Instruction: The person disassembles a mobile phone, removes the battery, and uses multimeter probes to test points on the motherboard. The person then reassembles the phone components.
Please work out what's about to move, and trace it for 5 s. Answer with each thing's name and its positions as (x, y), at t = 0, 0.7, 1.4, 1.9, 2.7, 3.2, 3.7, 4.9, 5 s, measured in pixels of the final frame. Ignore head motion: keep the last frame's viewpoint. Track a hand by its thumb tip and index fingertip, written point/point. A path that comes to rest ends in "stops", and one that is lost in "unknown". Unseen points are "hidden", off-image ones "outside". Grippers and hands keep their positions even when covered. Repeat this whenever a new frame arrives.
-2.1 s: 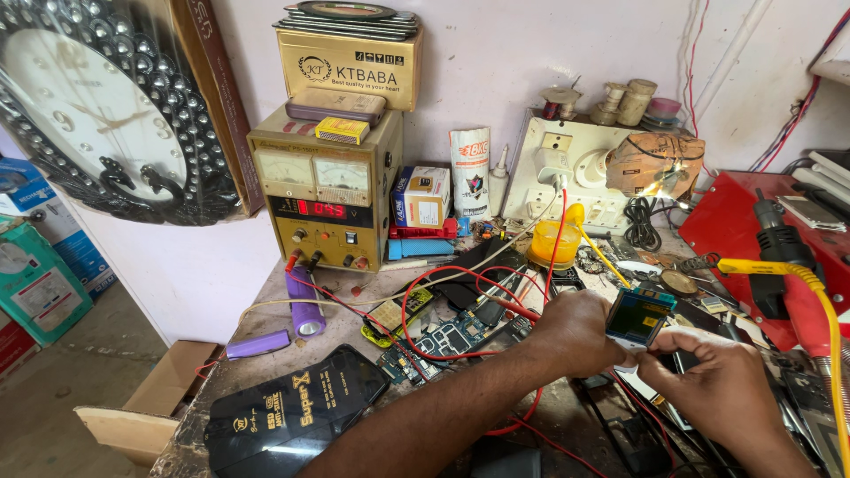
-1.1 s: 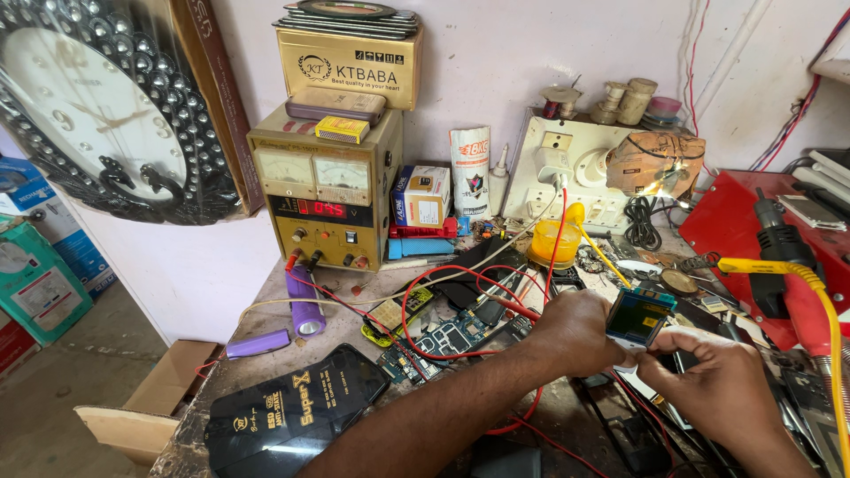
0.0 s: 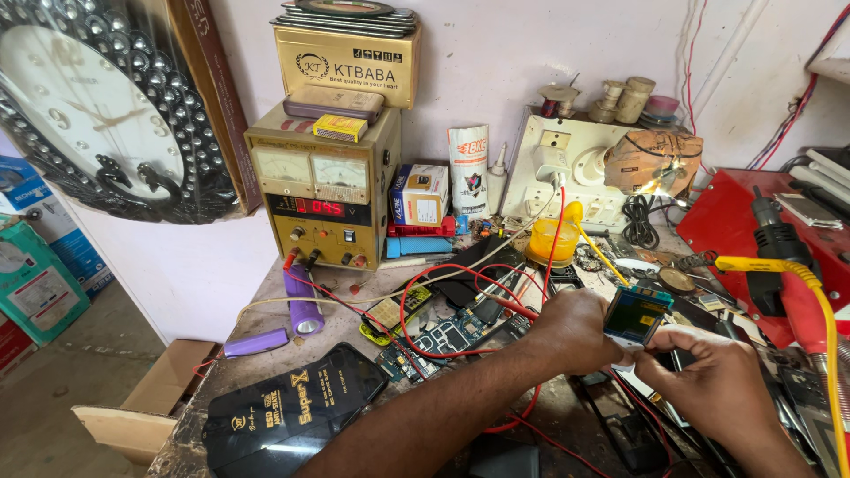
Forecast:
blue phone motherboard with screen and white keypad: (632, 323) (631, 321) (631, 322) (633, 326) (657, 278) (772, 281) (672, 319) (609, 371) (619, 377)
red and black test probes with leads: (675, 360) (673, 359) (675, 360) (683, 366) (741, 375) (813, 437) hidden hidden hidden
small white-backed LCD panel: hidden hidden hidden (656, 380) (656, 380) (656, 380) (656, 380) (645, 363) (652, 362)
left hand: (628, 368)/(610, 337) (627, 367)/(604, 337) (626, 367)/(606, 342) (626, 363)/(621, 349) (662, 314)/(652, 306) (746, 301)/(735, 300) (675, 344)/(660, 340) (625, 416)/(606, 391) (624, 431)/(602, 399)
right hand: (638, 359)/(652, 351) (638, 358)/(651, 349) (638, 361)/(646, 353) (660, 367)/(653, 345) (704, 373)/(711, 344) (805, 431)/(785, 415) outside (648, 380)/(666, 360) (649, 378)/(669, 359)

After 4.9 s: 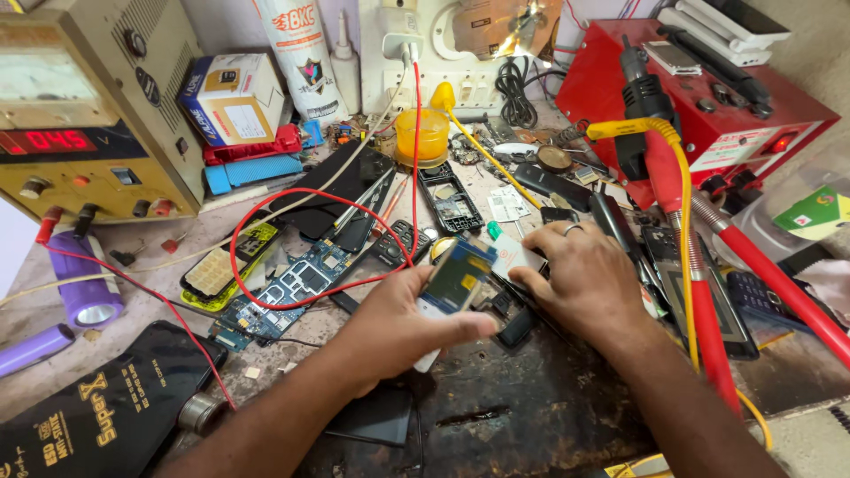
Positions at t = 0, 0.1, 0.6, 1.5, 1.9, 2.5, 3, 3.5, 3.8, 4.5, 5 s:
blue phone motherboard with screen and white keypad: (452, 289) (463, 293) (424, 280) (444, 314) (443, 323) (415, 338) stops
small white-backed LCD panel: (511, 256) (517, 254) (517, 305) (542, 254) (566, 240) (391, 253) (396, 258) (411, 240) (423, 274) (460, 342) (454, 335)
black phone housing frame: (505, 312) (505, 312) (505, 312) (510, 283) (518, 295) (506, 275) (514, 266) (523, 256) (530, 249) stops
small round yellow tin: (442, 250) (442, 250) (442, 250) (442, 250) (442, 250) (442, 250) (442, 250) (490, 261) (497, 321) (495, 307) (495, 307)
yellow soldering iron: (614, 129) (614, 129) (614, 129) (614, 129) (614, 129) (614, 129) (614, 129) (614, 129) (614, 129) (620, 111) (674, 299)
left hand: (483, 327)/(469, 300) (483, 343)/(466, 310) (435, 310)/(400, 289) (456, 351)/(422, 298) (453, 358)/(424, 296) (394, 248)/(386, 242) (416, 252)/(420, 240) (408, 234)/(431, 223) (456, 282)/(446, 250) (473, 373)/(477, 327) (463, 358)/(473, 314)
right hand: (514, 274)/(531, 248) (514, 272)/(533, 246) (509, 308)/(509, 286) (509, 312)/(550, 233) (541, 277)/(574, 219) (491, 303)/(512, 258) (509, 245)/(505, 221) (486, 277)/(471, 222) (503, 346)/(516, 296) (618, 102)/(631, 102) (655, 280)/(690, 276)

